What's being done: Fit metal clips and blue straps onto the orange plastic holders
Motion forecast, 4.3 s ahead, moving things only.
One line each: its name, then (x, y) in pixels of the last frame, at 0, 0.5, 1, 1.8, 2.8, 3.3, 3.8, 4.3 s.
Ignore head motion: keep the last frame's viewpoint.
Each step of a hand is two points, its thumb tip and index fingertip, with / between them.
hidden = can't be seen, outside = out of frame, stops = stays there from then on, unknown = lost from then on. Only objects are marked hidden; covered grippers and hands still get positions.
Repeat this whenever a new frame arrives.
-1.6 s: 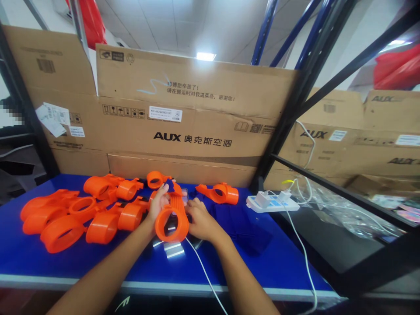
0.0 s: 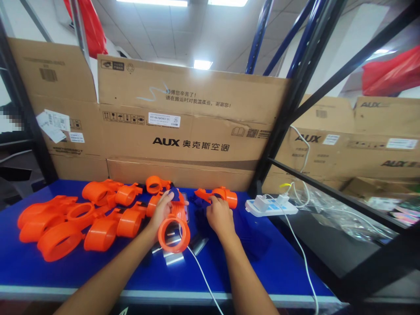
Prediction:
orange plastic holder: (175, 229) (175, 230) (173, 234) (189, 220) (188, 218) (175, 199) stops
blue strap: (204, 209) (200, 208) (197, 212) (193, 198) (187, 202) (190, 205) stops
left hand: (175, 192)/(179, 190) (177, 193)/(181, 194) (174, 195)/(182, 195) (179, 197)/(178, 191) (180, 200)/(176, 187) (179, 200)/(176, 186) (183, 202)/(175, 190) (183, 201)/(177, 191)
right hand: (212, 205)/(208, 198) (206, 192)/(199, 183) (197, 194)/(192, 192) (192, 202)/(193, 186) (187, 205)/(188, 193) (183, 212)/(189, 193) stops

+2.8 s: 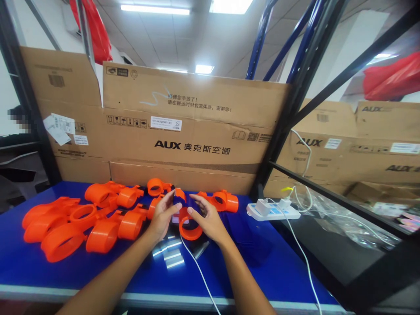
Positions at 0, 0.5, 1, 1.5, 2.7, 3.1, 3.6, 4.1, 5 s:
orange plastic holder: (188, 221) (176, 202) (175, 202) (174, 203) (188, 201) (197, 200) (193, 203) (188, 205) (162, 208)
blue strap: (188, 206) (190, 208) (191, 209) (190, 209) (191, 187) (194, 182) (187, 184) (183, 186) hidden
orange plastic holder: (64, 242) (64, 242) (64, 242) (64, 242) (64, 242) (64, 242) (72, 231) (79, 223) (74, 222)
left hand: (181, 203)/(177, 190) (180, 203)/(176, 189) (184, 205)/(176, 193) (183, 204)/(178, 194) (194, 216)/(181, 188) (194, 223)/(192, 197) (117, 220)/(120, 203) (84, 229)/(88, 212) (84, 226)/(81, 213)
right hand: (188, 208)/(189, 196) (184, 215)/(189, 196) (186, 214)/(190, 195) (185, 215)/(189, 196) (191, 206)/(194, 187) (208, 194)/(203, 190) (205, 194)/(199, 192) (200, 195)/(196, 193) (165, 202)/(163, 197)

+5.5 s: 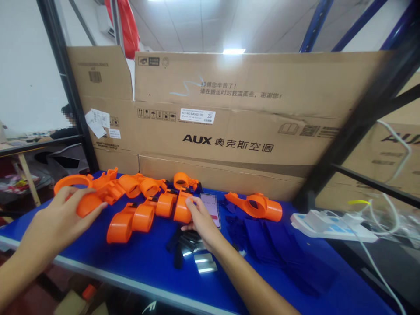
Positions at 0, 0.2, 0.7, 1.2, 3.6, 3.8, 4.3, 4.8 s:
orange plastic holder: (109, 201) (107, 196) (181, 211) (167, 234) (134, 231) stops
orange plastic holder: hidden (92, 175) (177, 186) (213, 184) hidden (207, 228) (204, 227) (209, 231)
right hand: (186, 198)/(184, 197) (189, 194)/(187, 196) (210, 185)/(203, 180) (238, 182)/(233, 185) (211, 245)/(209, 239) (208, 248)/(203, 238) (220, 215)/(221, 220) (238, 196)/(234, 198)

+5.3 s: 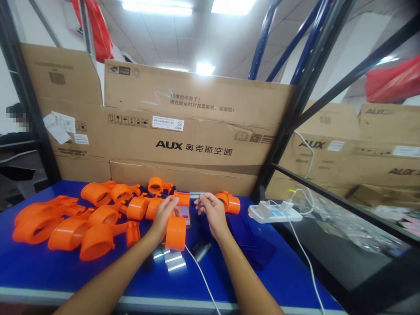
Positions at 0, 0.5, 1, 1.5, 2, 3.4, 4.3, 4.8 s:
orange plastic holder: (177, 228) (176, 228) (176, 228) (179, 227) (177, 227) (180, 229) (182, 229) (162, 219)
metal clip: (196, 195) (195, 195) (192, 193) (193, 192) (192, 192) (187, 193) (184, 193) (174, 185)
left hand: (178, 197)/(177, 204) (178, 197)/(177, 202) (177, 196)/(177, 201) (179, 197)/(180, 201) (178, 196)/(179, 199) (181, 198)/(185, 197) (182, 200)/(185, 199) (165, 188)/(162, 206)
right hand: (200, 194)/(200, 198) (198, 195)/(198, 199) (196, 196)/(194, 206) (193, 200)/(192, 201) (191, 200)/(193, 204) (186, 206)/(187, 192) (188, 207)/(187, 191) (180, 228)/(178, 226)

